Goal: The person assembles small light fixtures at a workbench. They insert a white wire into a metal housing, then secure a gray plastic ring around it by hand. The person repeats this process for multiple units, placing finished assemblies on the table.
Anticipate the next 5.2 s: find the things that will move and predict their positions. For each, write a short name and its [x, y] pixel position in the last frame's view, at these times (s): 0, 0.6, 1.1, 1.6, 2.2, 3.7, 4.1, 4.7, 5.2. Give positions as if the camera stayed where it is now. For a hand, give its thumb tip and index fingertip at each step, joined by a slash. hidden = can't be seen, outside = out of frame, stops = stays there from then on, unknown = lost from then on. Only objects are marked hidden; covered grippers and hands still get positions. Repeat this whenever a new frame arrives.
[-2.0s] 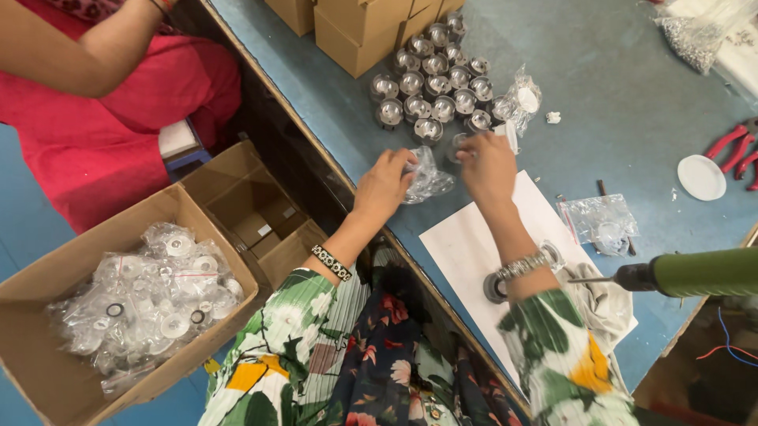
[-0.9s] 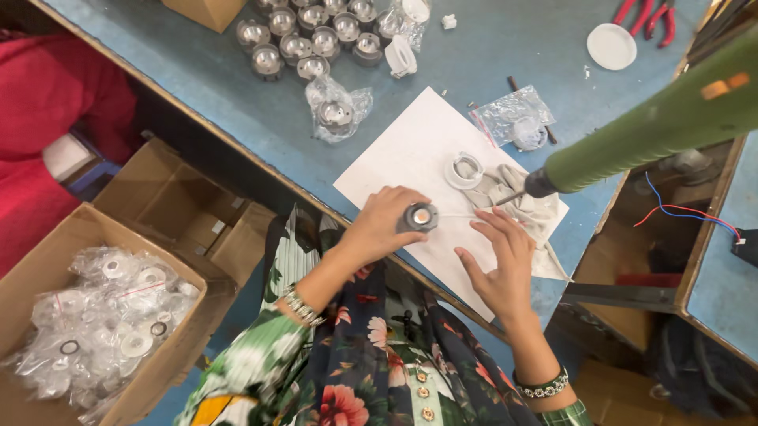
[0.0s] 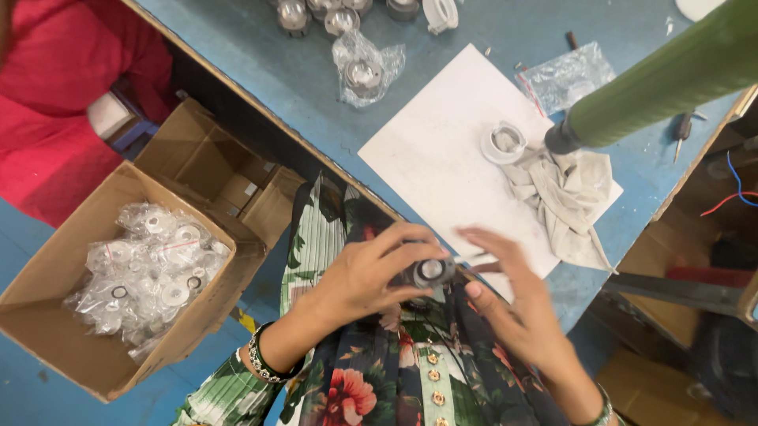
gray round housing with white wire: [431, 271] [424, 278] [432, 269] [438, 256] [449, 234] [437, 231] [442, 256] [432, 280] [430, 277]
left hand: [429, 295]/[437, 248] [408, 292]/[420, 264] [422, 269]/[425, 250] [428, 254]/[433, 241] [442, 227]/[440, 214] [435, 232]/[426, 213] [427, 255]/[426, 240] [433, 313]/[417, 254] [430, 308]/[410, 254]
right hand: [466, 286]/[472, 237] [430, 297]/[445, 273] [431, 284]/[452, 266] [440, 271]/[458, 253] [448, 246]/[456, 222] [427, 252]/[449, 232] [453, 284]/[493, 237] [465, 281]/[428, 245] [469, 275]/[424, 248]

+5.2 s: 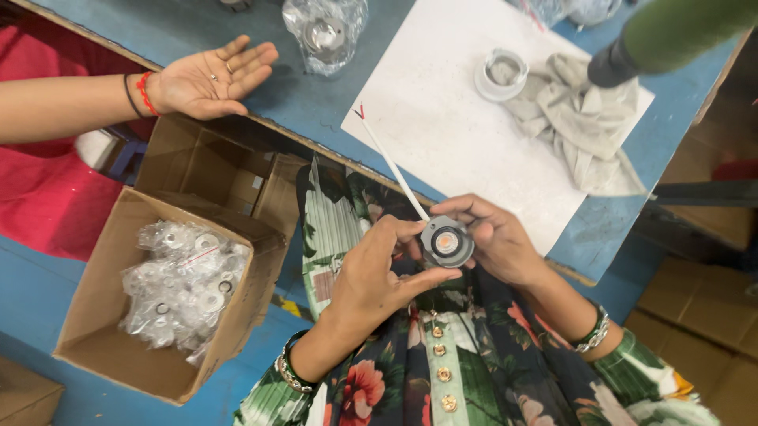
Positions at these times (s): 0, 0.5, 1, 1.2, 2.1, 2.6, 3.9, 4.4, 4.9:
gray round housing with white wire: [447, 243] [476, 161] [461, 164] [456, 166] [451, 166] [452, 165] [465, 154] stops
left hand: [453, 274]/[420, 223] [245, 78]/[228, 67] [283, 115]/[308, 45] [277, 73]/[286, 42] [441, 148]/[440, 144] [421, 153]/[432, 150] [462, 147]/[455, 130] [465, 146]/[467, 128] [464, 144]/[459, 126]
right hand: [488, 231]/[437, 210] [469, 182]/[484, 138] [458, 191]/[472, 141] [455, 191]/[465, 142] [449, 191]/[464, 140] [452, 191]/[463, 144] [465, 176]/[480, 130] stops

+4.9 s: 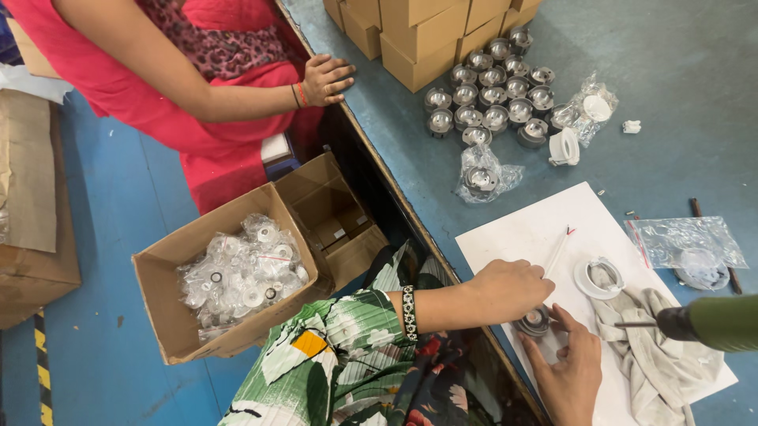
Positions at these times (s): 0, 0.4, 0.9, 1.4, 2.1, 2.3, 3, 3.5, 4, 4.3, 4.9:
left hand: [535, 310]/[538, 294] [534, 308]/[541, 297] [534, 307]/[533, 291] [539, 306]/[541, 297] [527, 310]/[520, 295] [525, 305]/[519, 292] [539, 307]/[555, 302] [541, 303]/[537, 292] [530, 306]/[532, 296] [536, 309]/[549, 298] [525, 303]/[526, 289]

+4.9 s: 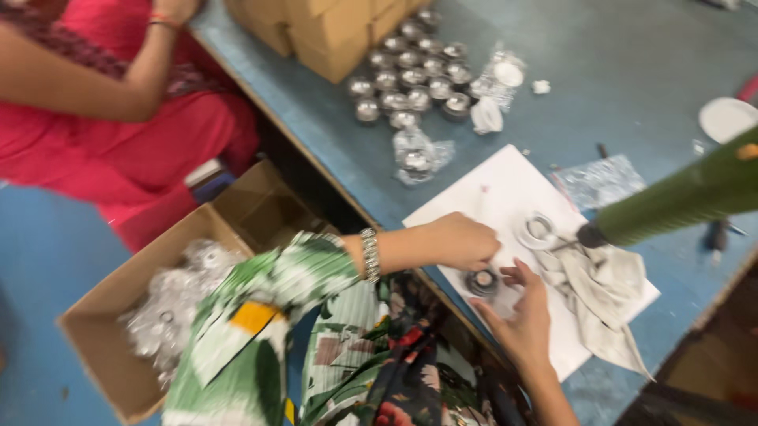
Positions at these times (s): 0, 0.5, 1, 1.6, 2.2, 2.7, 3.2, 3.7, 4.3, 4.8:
gray round housing with white wire: [482, 280] [478, 284] [482, 283] [486, 281] [487, 278] [490, 281] [472, 292] [461, 302] [460, 313] [460, 299]
left hand: [481, 267]/[480, 255] [476, 267]/[471, 258] [473, 270]/[468, 259] [473, 269]/[464, 264] [473, 274]/[471, 264] [463, 287]/[474, 255] [450, 299]/[459, 271] [457, 313]/[461, 283] [462, 334]/[464, 296] [457, 323]/[467, 303]
right hand: [473, 302]/[520, 260] [469, 302]/[505, 262] [466, 307]/[508, 264] [480, 297]/[509, 263] [486, 295]/[513, 263] [480, 294]/[498, 263] [464, 311]/[480, 277] [478, 311]/[482, 297] [474, 320]/[480, 313] [474, 323]/[472, 328]

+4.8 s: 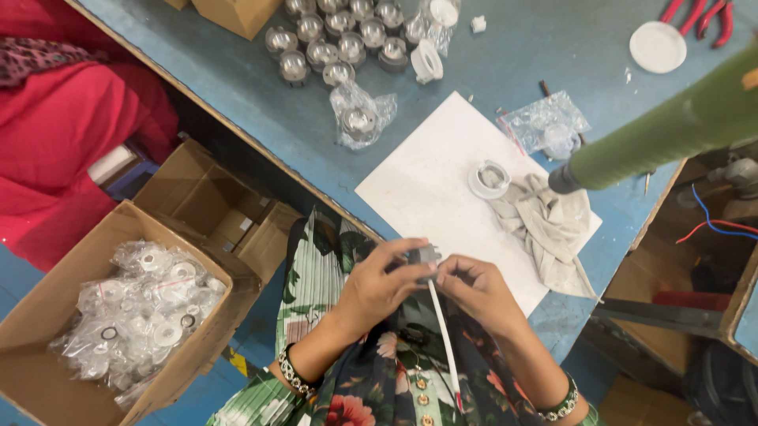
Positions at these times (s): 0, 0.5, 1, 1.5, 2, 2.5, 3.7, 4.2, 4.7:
gray round housing with white wire: [424, 259] [428, 263] [430, 260] [425, 248] [424, 267] [416, 261] [431, 279] [440, 271] [449, 262]
left hand: [424, 283]/[431, 263] [431, 277]/[429, 252] [437, 280]/[425, 251] [428, 274]/[429, 245] [425, 287]/[422, 253] [411, 287]/[416, 252] [429, 287]/[433, 266] [437, 292]/[439, 255] [439, 282]/[449, 254]
right hand: [440, 279]/[438, 284] [440, 268]/[450, 252] [446, 261]/[465, 255] [442, 263]/[461, 242] [435, 269]/[462, 241] [428, 273]/[451, 254] [440, 281]/[470, 240] [455, 273]/[489, 234] [465, 268]/[498, 232]

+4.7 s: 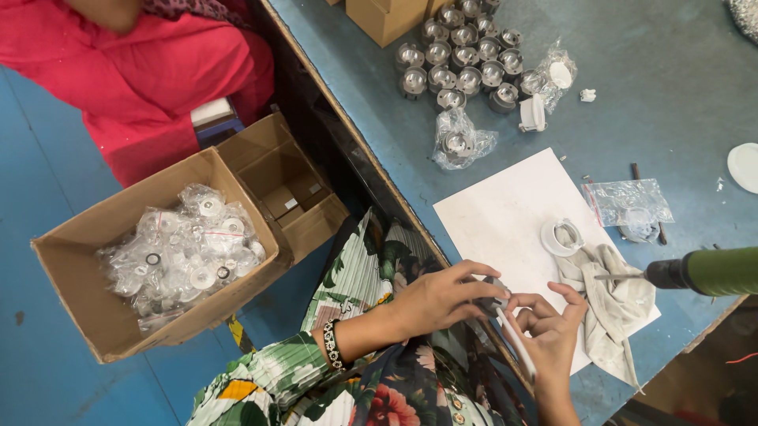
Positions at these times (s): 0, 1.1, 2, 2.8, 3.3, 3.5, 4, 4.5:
gray round housing with white wire: [495, 302] [479, 296] [485, 300] [465, 314] [467, 309] [467, 304] [477, 321] [475, 310]
left hand: [483, 317]/[503, 294] [463, 275]/[492, 271] [470, 291]/[485, 276] [459, 327]/[467, 302] [462, 332]/[480, 304] [459, 325]/[482, 306] [460, 328]/[498, 335] [467, 312]/[475, 300]
right hand: [505, 313]/[548, 289] [462, 316]/[501, 281] [491, 317]/[505, 285] [475, 323]/[479, 320] [471, 324]/[474, 329] [472, 323]/[472, 327] [479, 334]/[482, 350] [488, 315]/[498, 305]

